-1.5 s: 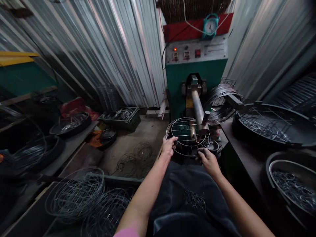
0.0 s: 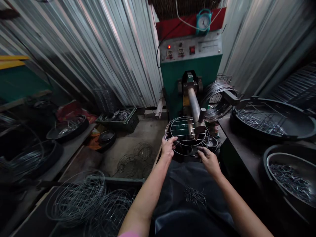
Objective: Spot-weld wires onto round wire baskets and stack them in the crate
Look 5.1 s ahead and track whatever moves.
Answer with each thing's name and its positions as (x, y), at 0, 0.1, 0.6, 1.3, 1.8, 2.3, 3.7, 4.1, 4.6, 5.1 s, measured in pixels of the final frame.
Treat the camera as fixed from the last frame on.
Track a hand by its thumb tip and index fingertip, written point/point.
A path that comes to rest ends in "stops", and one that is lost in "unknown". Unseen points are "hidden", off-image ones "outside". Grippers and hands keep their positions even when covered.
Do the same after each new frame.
left hand: (177, 137)/(168, 134) (177, 136)/(168, 134) (177, 136)/(169, 135) (177, 134)/(171, 137) (170, 135)/(169, 140) (171, 135)/(166, 139) (176, 133)/(169, 137) (175, 134)/(170, 136) (176, 133)/(171, 137) (175, 169)/(171, 163)
right hand: (197, 150)/(196, 148) (197, 149)/(195, 148) (197, 147)/(196, 147) (203, 145)/(201, 143) (218, 179)/(216, 178) (203, 154)/(200, 151) (196, 146)/(195, 146) (197, 146)/(195, 146) (197, 144)/(195, 145) (207, 187)/(206, 186)

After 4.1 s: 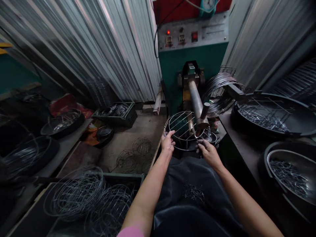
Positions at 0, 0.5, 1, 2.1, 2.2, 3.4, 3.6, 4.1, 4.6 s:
bunch of short bent wire pieces: (194, 193) (194, 193) (194, 193) (199, 200) (200, 199) (198, 198) (197, 198) (191, 196) (195, 198)
left hand: (174, 130)/(169, 133) (176, 129)/(170, 134) (174, 166)/(170, 160) (193, 207)/(192, 194) (194, 207)/(193, 194) (187, 194)/(192, 183) (183, 188)/(187, 180) (185, 194)/(189, 186) (189, 205)/(190, 189)
right hand: (197, 143)/(196, 143) (198, 141)/(196, 142) (207, 184)/(205, 182) (209, 204)/(208, 204) (210, 204)/(208, 204) (207, 197)/(208, 189) (214, 198)/(212, 192) (199, 189)/(198, 189) (204, 193)/(202, 191)

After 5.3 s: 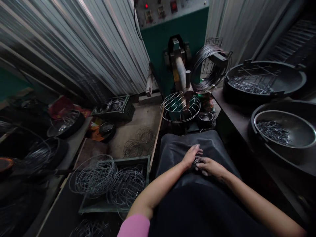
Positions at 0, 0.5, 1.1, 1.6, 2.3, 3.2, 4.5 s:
bunch of short bent wire pieces: (198, 161) (203, 158) (205, 157) (202, 157) (203, 156) (204, 157) (196, 161)
left hand: (198, 146)/(201, 146) (202, 149)/(204, 149) (206, 154)/(208, 160) (200, 150)/(203, 156) (200, 150)/(201, 155) (200, 150)/(201, 155) (176, 148)/(176, 144)
right hand: (196, 165)/(195, 166) (204, 147)/(203, 147) (201, 149)/(199, 146) (202, 149)/(199, 146) (203, 146)/(202, 146) (204, 148)/(205, 150) (208, 149)/(207, 149)

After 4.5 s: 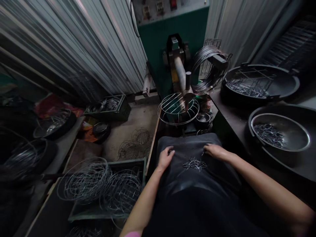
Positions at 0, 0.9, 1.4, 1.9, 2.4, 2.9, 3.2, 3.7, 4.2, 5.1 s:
left hand: (174, 151)/(174, 146) (171, 151)/(172, 147) (171, 151)/(171, 147) (170, 150)/(170, 147) (171, 151)/(171, 147) (175, 156)/(175, 151) (189, 176)/(191, 170) (189, 174)/(189, 172) (187, 165)/(189, 161) (190, 155)/(192, 153)
right hand: (207, 152)/(205, 152) (207, 150)/(206, 150) (209, 151)/(207, 151) (209, 155)/(209, 157) (207, 164)/(204, 164) (206, 161)/(205, 164) (202, 158)/(201, 160) (198, 161)/(196, 163) (197, 157)/(195, 157) (196, 161)/(196, 162)

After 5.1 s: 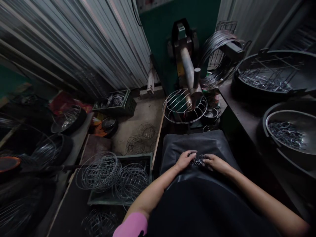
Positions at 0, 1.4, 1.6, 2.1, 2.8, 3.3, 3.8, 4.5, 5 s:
left hand: (196, 154)/(198, 152) (172, 105)/(168, 109) (173, 106)/(168, 110) (173, 108)/(169, 112) (172, 108)/(167, 111) (174, 108)/(168, 111) (174, 107)/(169, 110) (172, 107)/(170, 113) unknown
right hand: (202, 161)/(202, 162) (226, 144)/(223, 144) (225, 149)/(223, 149) (197, 118)/(196, 118) (195, 117)/(195, 117) (195, 116)/(195, 116) (195, 114)/(195, 114) (216, 134)/(214, 132) (218, 140)/(218, 140)

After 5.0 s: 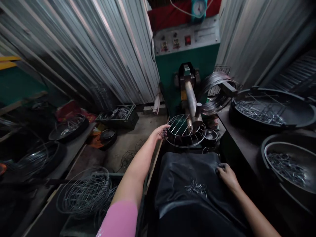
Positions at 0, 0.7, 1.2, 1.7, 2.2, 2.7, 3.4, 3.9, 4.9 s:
right hand: (217, 167)/(218, 166) (218, 169)/(218, 167) (198, 145)/(197, 144) (194, 141)/(193, 141) (196, 139)/(195, 139) (210, 148)/(207, 146) (216, 155)/(214, 154) (199, 143)/(197, 142) (196, 138)/(195, 139)

